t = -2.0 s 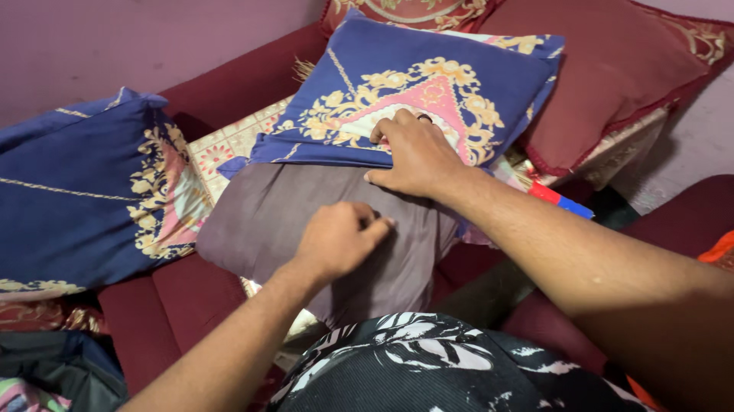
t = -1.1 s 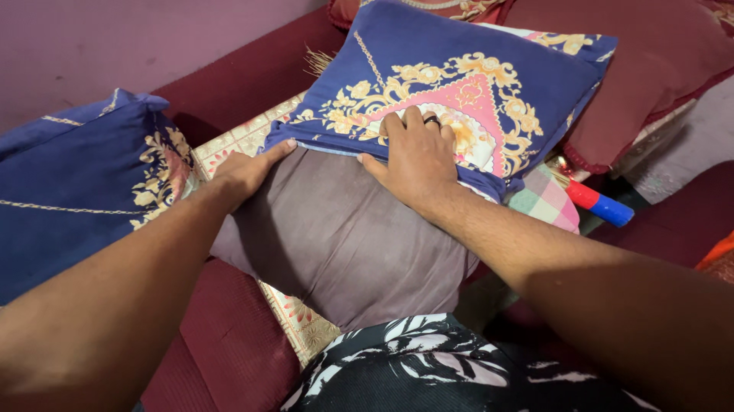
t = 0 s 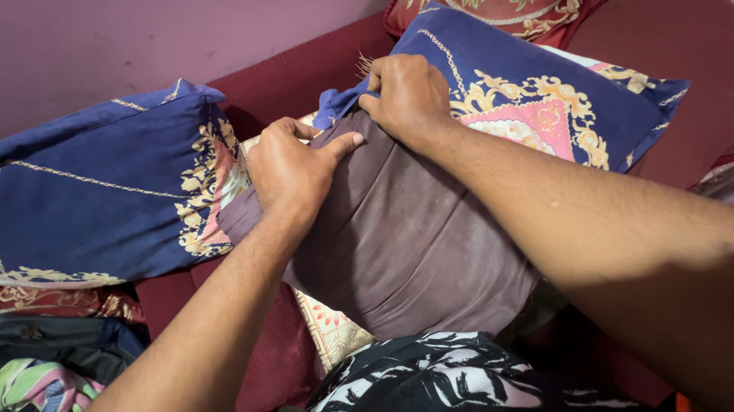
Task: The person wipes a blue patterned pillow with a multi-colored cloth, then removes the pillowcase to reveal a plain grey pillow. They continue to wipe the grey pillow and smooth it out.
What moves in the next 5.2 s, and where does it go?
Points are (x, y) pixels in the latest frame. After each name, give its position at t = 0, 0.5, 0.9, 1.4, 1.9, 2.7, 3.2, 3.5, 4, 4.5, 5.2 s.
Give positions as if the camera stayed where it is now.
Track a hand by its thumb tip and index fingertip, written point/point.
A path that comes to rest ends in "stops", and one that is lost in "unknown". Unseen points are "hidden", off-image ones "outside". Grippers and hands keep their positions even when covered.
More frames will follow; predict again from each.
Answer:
plain grey pillow: (407, 212) (411, 204) (417, 201) (406, 212) (407, 230) (404, 232) (415, 252) (425, 270) (418, 257) (401, 235) (404, 217)
blue patterned pillowcase: (528, 103) (527, 95) (543, 85) (530, 104) (542, 125) (532, 144) (553, 153) (544, 144) (527, 144) (532, 138) (540, 105)
left hand: (361, 143)/(309, 145) (353, 134)/(325, 140) (343, 130)/(323, 145) (305, 156)/(289, 159) (444, 245)/(422, 198) (510, 299)/(503, 287) (515, 311)/(484, 297) (512, 322)/(478, 307) (509, 335)/(469, 317) (361, 174)/(326, 154) (379, 154)/(323, 148)
right hand: (362, 99)/(377, 88) (391, 73)/(403, 71) (410, 59)/(432, 52) (452, 144)/(475, 123) (508, 232)/(530, 197) (541, 271)/(558, 238) (558, 254)/(582, 241) (564, 231)/(587, 224) (557, 237)/(589, 219) (468, 201)/(485, 160) (383, 117)/(393, 82)

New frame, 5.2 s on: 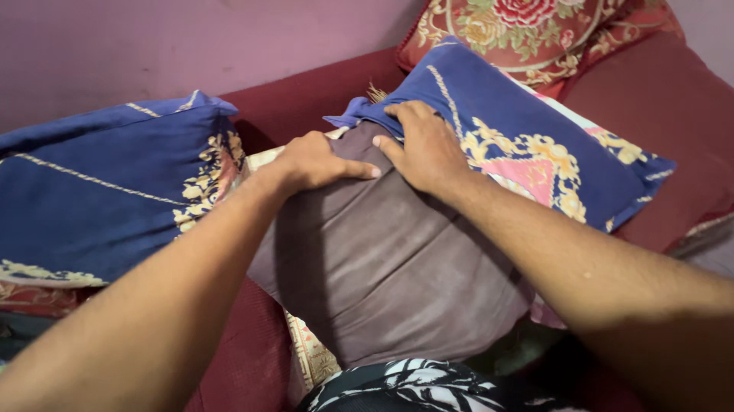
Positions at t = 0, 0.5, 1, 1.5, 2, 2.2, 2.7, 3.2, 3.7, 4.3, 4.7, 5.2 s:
plain grey pillow: (390, 235) (406, 226) (402, 229) (386, 238) (385, 246) (387, 244) (398, 237) (401, 234) (424, 253) (424, 251) (417, 255) (402, 253)
blue patterned pillowcase: (522, 143) (536, 116) (540, 120) (532, 164) (531, 177) (529, 179) (543, 182) (550, 175) (564, 158) (543, 162) (561, 163) (547, 158)
left hand: (371, 173)/(320, 162) (414, 176)/(362, 161) (391, 184)/(356, 162) (343, 191)/(299, 157) (458, 298)/(431, 240) (504, 338)/(486, 280) (511, 306)/(490, 285) (505, 286)/(490, 281) (522, 279)/(498, 279) (531, 303)/(505, 301) (547, 247)/(499, 224) (529, 254)/(508, 244)
right hand: (378, 140)/(391, 109) (413, 86)/(426, 76) (440, 89)/(455, 73) (497, 227)/(515, 197) (526, 286)/(547, 267) (506, 316)/(525, 287) (512, 287)/(548, 265) (522, 274)/(550, 255) (560, 234)/(586, 228) (564, 246)/(589, 235) (534, 238)/(556, 209) (540, 216)/(549, 202)

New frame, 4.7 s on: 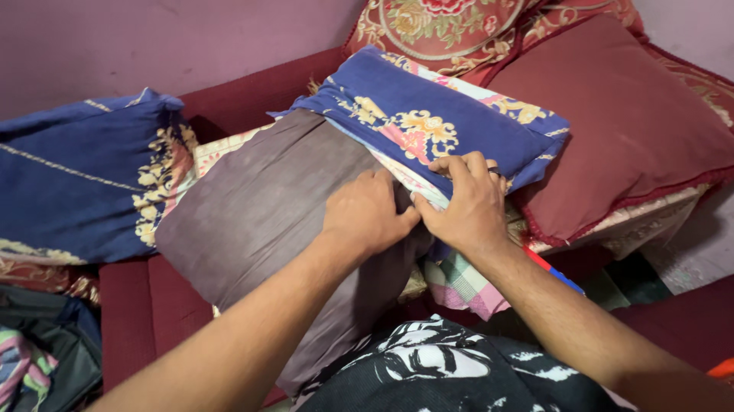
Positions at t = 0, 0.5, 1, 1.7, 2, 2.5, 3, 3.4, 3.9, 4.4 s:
plain grey pillow: (298, 217) (299, 220) (302, 221) (312, 218) (314, 212) (290, 224) (211, 179) (195, 195) (166, 203) (205, 202)
blue patterned pillowcase: (436, 126) (431, 123) (434, 117) (443, 129) (441, 123) (446, 121) (465, 38) (379, 59) (308, 73) (289, 77)
left hand: (419, 206)/(385, 188) (419, 217)/(407, 210) (422, 215)/(411, 221) (419, 289)/(396, 242) (398, 273)/(391, 247) (343, 200)/(350, 177) (251, 44)/(237, 8) (197, 66)/(249, 38) (188, 50)/(200, 42) (219, 61)/(202, 36)
right hand: (420, 200)/(436, 171) (430, 180)/(439, 166) (455, 155)/(465, 145) (446, 222)/(479, 199) (442, 225)/(469, 214) (422, 217)/(450, 194) (380, 181)/(453, 125) (352, 170)/(388, 144) (293, 157)/(321, 114) (315, 157)/(354, 143)

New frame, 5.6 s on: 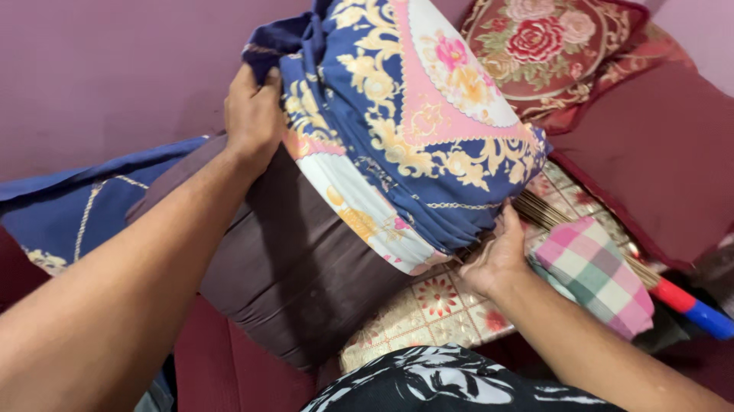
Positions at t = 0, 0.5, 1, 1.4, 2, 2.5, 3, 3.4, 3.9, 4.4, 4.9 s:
plain grey pillow: (298, 235) (387, 252) (373, 240) (368, 237) (375, 235) (377, 231) (386, 229) (402, 231) (427, 235) (449, 236) (447, 227)
blue patterned pillowcase: (401, 126) (518, 194) (527, 207) (510, 205) (520, 193) (518, 195) (524, 188) (539, 184) (541, 176) (548, 175) (552, 166)
left hand: (276, 68)/(278, 64) (425, 128)/(415, 122) (467, 239)/(447, 210) (466, 312)/(446, 272) (470, 274)/(481, 232) (480, 313)/(462, 292) (487, 300)/(481, 298) (493, 298)/(471, 298) (499, 311)/(480, 314) (569, 286)/(546, 261) (592, 261)/(586, 240)
right hand: (508, 191)/(466, 192) (584, 258)/(536, 275) (483, 303)/(553, 269) (492, 296)/(544, 269) (472, 280)/(529, 247) (502, 302)/(584, 262) (521, 284)/(573, 246) (565, 273)/(591, 243) (620, 255)/(639, 231) (608, 259)/(634, 222) (617, 241)/(632, 214)

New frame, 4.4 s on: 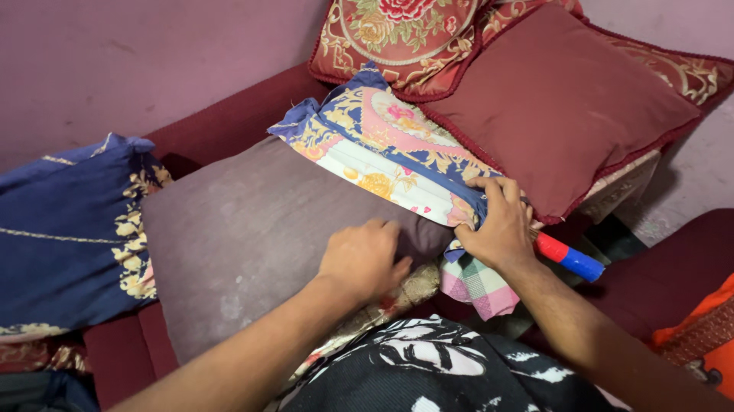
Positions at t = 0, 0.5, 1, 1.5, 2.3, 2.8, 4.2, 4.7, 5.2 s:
plain grey pillow: (281, 240) (281, 230) (286, 227) (284, 228) (302, 253) (295, 254) (312, 234) (302, 227) (298, 243)
blue patterned pillowcase: (390, 151) (378, 144) (375, 141) (372, 144) (387, 142) (384, 145) (443, 162) (450, 142) (476, 107)
left hand: (407, 266)/(388, 243) (439, 232)/(430, 212) (436, 229)/(428, 220) (436, 226)/(429, 218) (429, 301)/(415, 293) (399, 239)/(386, 234) (347, 137)/(311, 146) (317, 130)/(280, 159) (309, 171)/(285, 156)
right hand: (457, 225)/(473, 185) (458, 207)/(468, 178) (461, 226)/(470, 174) (472, 215)/(466, 174) (459, 170)/(461, 137) (400, 182)/(422, 121) (407, 117)/(413, 128) (449, 105)/(489, 79) (494, 67)/(545, 30)

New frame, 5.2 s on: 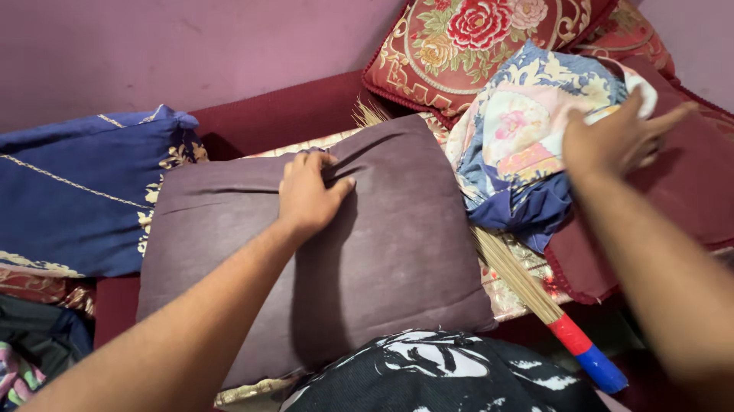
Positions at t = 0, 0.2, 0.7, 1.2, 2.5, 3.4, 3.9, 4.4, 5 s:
plain grey pillow: (321, 246) (313, 246) (299, 247) (299, 247) (285, 236) (308, 231) (308, 229) (301, 227) (302, 241)
left hand: (350, 181)/(330, 161) (348, 208)/(330, 171) (339, 223)/(317, 182) (326, 276)/(305, 229) (292, 312)/(281, 262) (285, 287)/(279, 249) (288, 284)/(282, 246) (289, 282)/(282, 244) (298, 272)/(281, 232)
right hand: (574, 115)/(645, 87) (474, 168)/(525, 129) (374, 254)/(402, 193) (380, 277)/(423, 227) (379, 319)/(431, 271) (392, 299)/(437, 263) (385, 289)/(433, 267) (378, 282)/(430, 273) (349, 288)/(406, 296)

